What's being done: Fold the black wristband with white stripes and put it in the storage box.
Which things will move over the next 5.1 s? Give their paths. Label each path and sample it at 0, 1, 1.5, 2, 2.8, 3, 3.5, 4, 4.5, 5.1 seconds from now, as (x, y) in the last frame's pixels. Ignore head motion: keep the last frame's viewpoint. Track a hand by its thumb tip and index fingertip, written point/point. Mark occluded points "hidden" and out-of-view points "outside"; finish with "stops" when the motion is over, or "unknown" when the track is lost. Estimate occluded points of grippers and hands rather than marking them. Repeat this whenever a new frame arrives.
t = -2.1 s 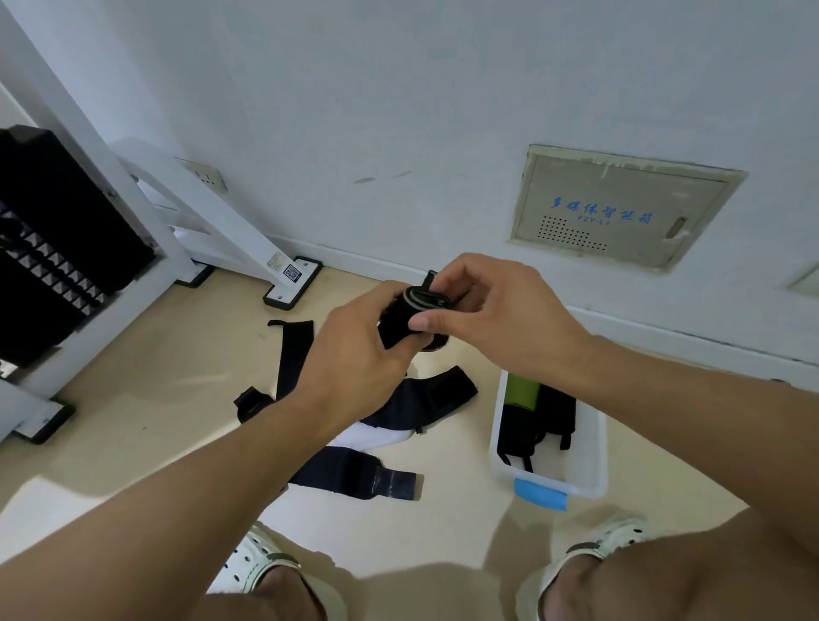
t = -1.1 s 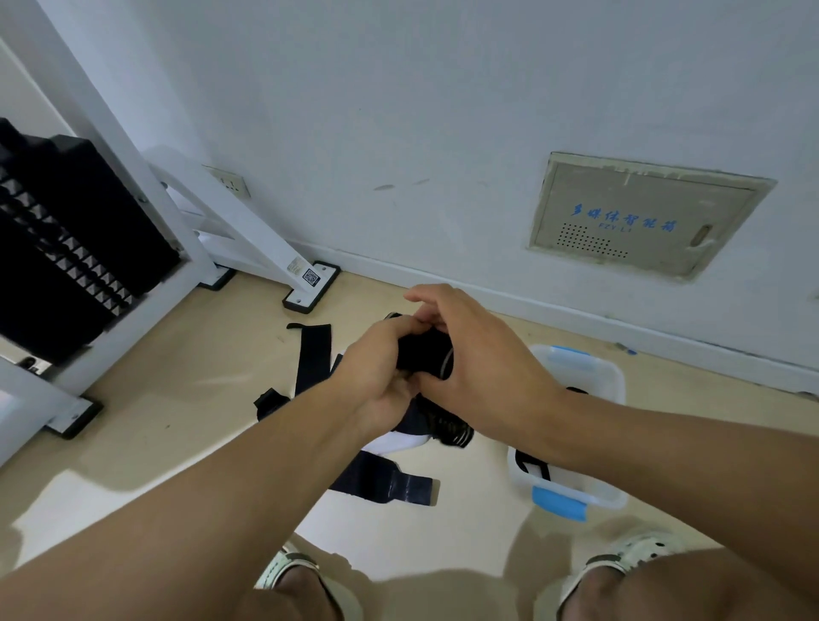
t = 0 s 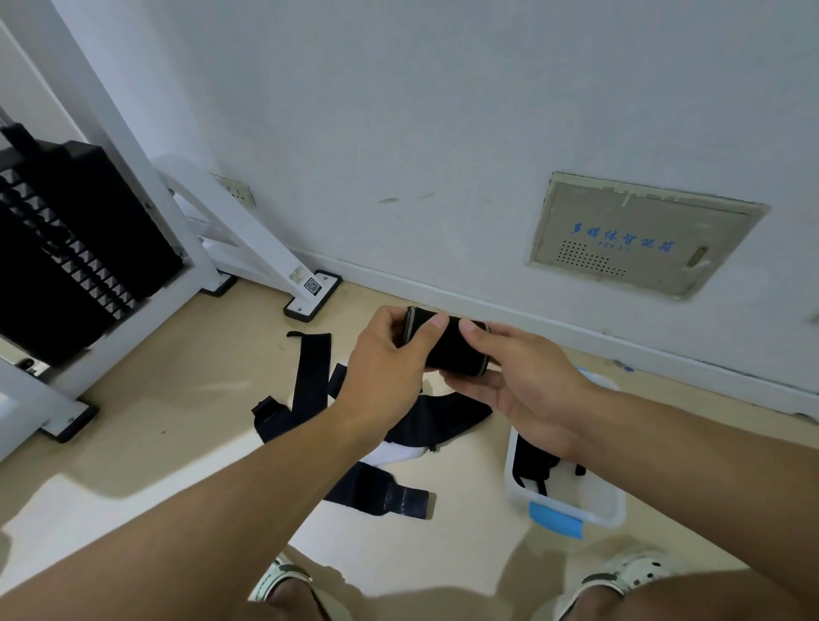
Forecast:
black wristband with white stripes: (447, 343) (434, 349) (430, 342) (440, 336) (437, 327) (438, 331) (449, 347) (464, 375) (535, 407) (571, 448)
left hand: (437, 314)/(427, 318) (421, 323)/(384, 275) (410, 312)/(384, 299) (448, 323)/(388, 272) (420, 318)/(426, 328) (420, 327)/(428, 329) (456, 353)/(442, 332) (467, 357)/(452, 374) (554, 384)/(500, 401) (553, 398)/(526, 367)
right hand: (459, 323)/(450, 328) (438, 339)/(447, 317) (432, 332)/(440, 331) (448, 312)/(477, 308) (434, 370)/(467, 300) (437, 364)/(444, 312) (449, 335)/(435, 342) (475, 404)/(453, 350) (528, 417)/(509, 389) (564, 441)/(578, 446)

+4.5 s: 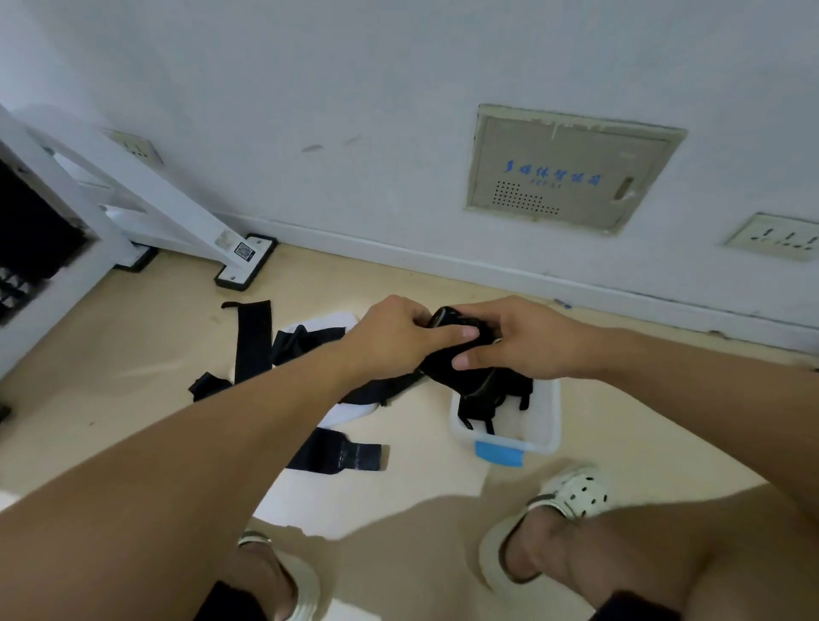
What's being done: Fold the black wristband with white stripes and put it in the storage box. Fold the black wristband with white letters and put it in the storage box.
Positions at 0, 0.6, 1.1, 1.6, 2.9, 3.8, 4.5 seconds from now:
black wristband with white stripes: (458, 352) (514, 389) (511, 403) stops
black wristband with white letters: (384, 387) (384, 387) (384, 387) (384, 387) (366, 353) (270, 257) (115, 367)
left hand: (477, 328)/(430, 350) (487, 342)/(463, 315) (479, 357)/(461, 338) (470, 361)/(453, 343) (293, 373)/(285, 357) (292, 349)/(283, 331) (356, 284)/(366, 292)
right hand: (454, 363)/(434, 338) (508, 382)/(522, 385) (509, 409)/(533, 389) (519, 397)/(524, 370) (379, 392)/(377, 358) (333, 226)/(337, 224) (351, 144)/(338, 180)

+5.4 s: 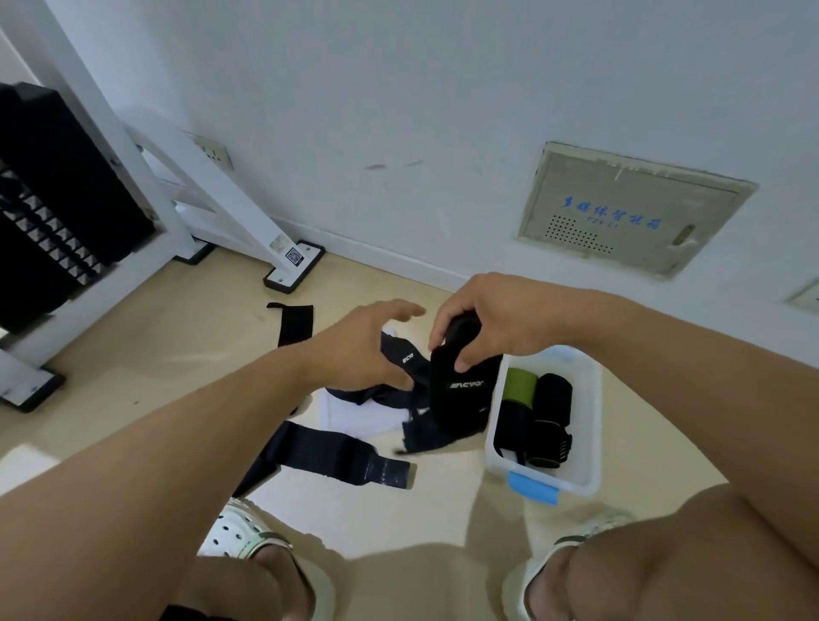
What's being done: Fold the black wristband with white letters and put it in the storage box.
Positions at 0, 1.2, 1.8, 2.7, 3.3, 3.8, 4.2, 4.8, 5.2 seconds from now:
black wristband with white letters: (461, 384) (345, 327) (349, 304) (409, 311) (427, 323) (431, 323) (430, 347) (433, 327) (432, 345)
black wristband with white letters: (406, 365) (405, 366) (435, 286) (442, 333) (493, 299) (475, 340) (471, 352) (455, 340) (446, 351)
left hand: (418, 387)/(424, 327) (340, 324)/(342, 346) (337, 275)/(346, 279) (416, 267)/(445, 293) (401, 271)/(426, 273) (428, 293)/(446, 259) (418, 281)/(436, 261) (431, 260)/(450, 252) (437, 297)/(441, 257)
right hand: (456, 367)/(432, 349) (427, 394)/(433, 379) (460, 232)/(455, 232) (410, 297)/(464, 199) (489, 272)/(495, 183) (466, 283)/(467, 239) (461, 283)/(456, 240) (452, 281)/(450, 232) (446, 280)/(455, 245)

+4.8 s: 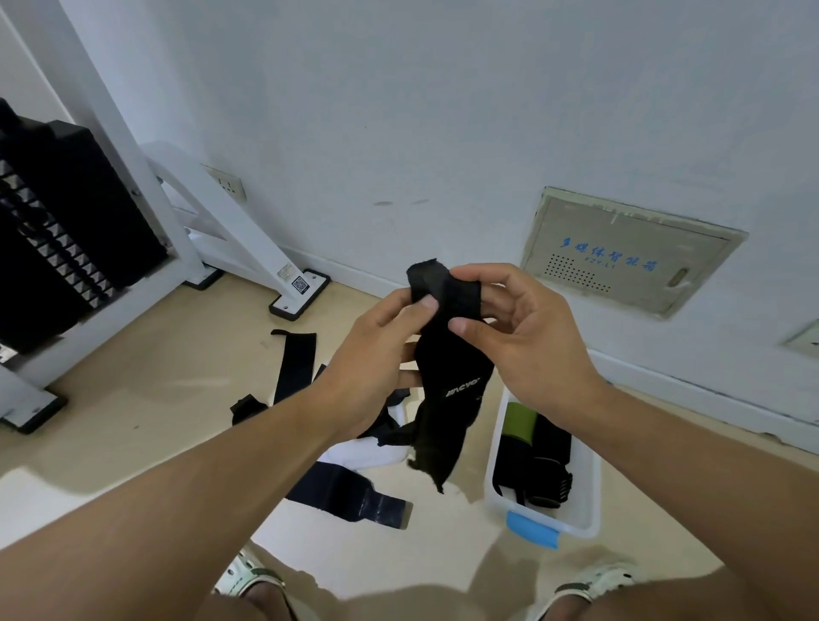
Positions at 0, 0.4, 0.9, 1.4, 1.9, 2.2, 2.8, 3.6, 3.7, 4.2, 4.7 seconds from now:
black wristband with white letters: (435, 378) (434, 390) (438, 394) (438, 406) (446, 412) (428, 377) (428, 380) (432, 383) (435, 384) (447, 370) (410, 365)
black wristband with white letters: (456, 382) (447, 390) (448, 395) (445, 408) (454, 414) (435, 377) (430, 380) (436, 383) (439, 384) (449, 370) (414, 365)
left hand: (434, 304)/(452, 296) (439, 337)/(443, 299) (437, 336)/(446, 301) (441, 357)/(457, 310) (456, 347)/(455, 307) (419, 310)/(421, 294) (409, 321)/(378, 316) (425, 304)/(434, 380) (427, 303)/(406, 384) (454, 331)/(437, 349) (409, 293)/(405, 323)
right hand: (453, 324)/(453, 280) (448, 322)/(457, 288) (450, 325)/(443, 319) (467, 309)/(453, 310) (473, 295)/(476, 281) (446, 344)/(427, 348) (427, 354)/(429, 347) (441, 346)/(445, 337) (442, 346)/(449, 339) (453, 332)/(455, 300) (437, 347)/(413, 322)

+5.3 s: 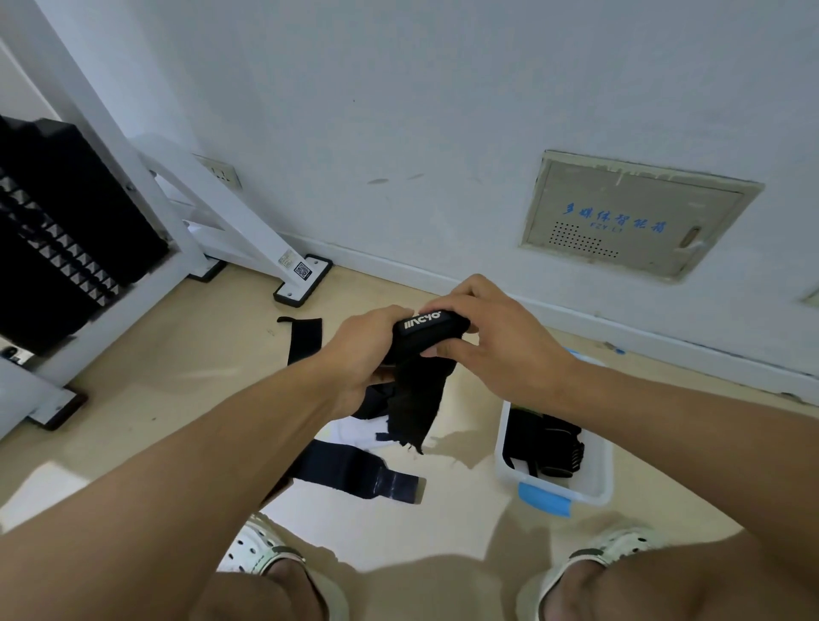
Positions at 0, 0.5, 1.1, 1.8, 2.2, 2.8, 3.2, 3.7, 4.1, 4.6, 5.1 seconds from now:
black wristband with white letters: (424, 343) (444, 357) (420, 367) (417, 351) (427, 365) (435, 329) (439, 339) (434, 337) (417, 352) (416, 338) (431, 359)
black wristband with white letters: (426, 341) (447, 357) (423, 367) (419, 352) (429, 365) (437, 329) (441, 339) (436, 337) (419, 351) (419, 338) (433, 359)
left hand: (412, 314)/(426, 329) (450, 317)/(418, 349) (423, 313)/(405, 359) (407, 299)/(441, 324) (409, 270)/(440, 329) (412, 272)/(435, 311) (421, 282)/(426, 300) (440, 273)/(418, 311) (400, 270)/(399, 313) (395, 321)/(409, 330) (452, 336)/(445, 343)
right hand: (425, 347)/(416, 316) (432, 348)/(438, 313) (428, 339)/(415, 350) (405, 377)/(405, 281) (407, 388)/(434, 335) (416, 370)/(422, 276) (415, 357)/(432, 329) (421, 363)/(436, 266) (401, 376)/(416, 285) (401, 386)/(407, 274) (431, 365)/(433, 315)

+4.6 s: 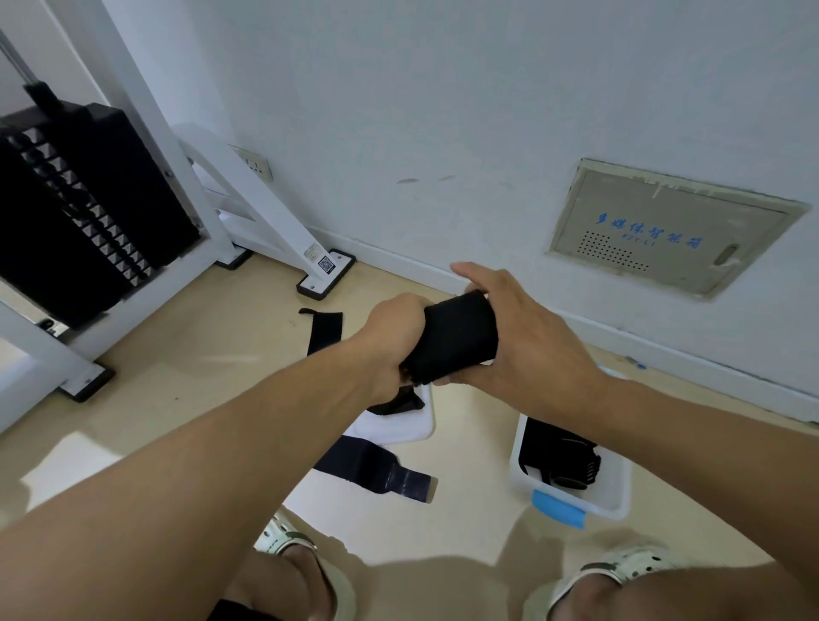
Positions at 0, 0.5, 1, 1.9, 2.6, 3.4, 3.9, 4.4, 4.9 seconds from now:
black wristband with white letters: (450, 337) (464, 358) (448, 324) (448, 323) (457, 357) (454, 347) (466, 348) (478, 359) (475, 345)
black wristband with white letters: (453, 337) (466, 358) (453, 325) (456, 324) (462, 360) (456, 347) (468, 348) (481, 359) (478, 345)
left hand: (429, 319)/(442, 328) (488, 336)/(477, 343) (447, 293)/(455, 307) (460, 313)/(458, 303) (478, 350)/(467, 325) (467, 384)/(463, 333) (484, 346)/(481, 341) (477, 311)/(491, 348) (501, 329)/(517, 339)
right hand: (434, 383)/(447, 273) (464, 364)/(467, 315) (493, 315)/(505, 323) (480, 337)/(469, 338) (471, 352)/(488, 404) (456, 365)/(450, 424) (483, 385)/(491, 360) (472, 406)/(461, 294) (459, 383)/(447, 294)

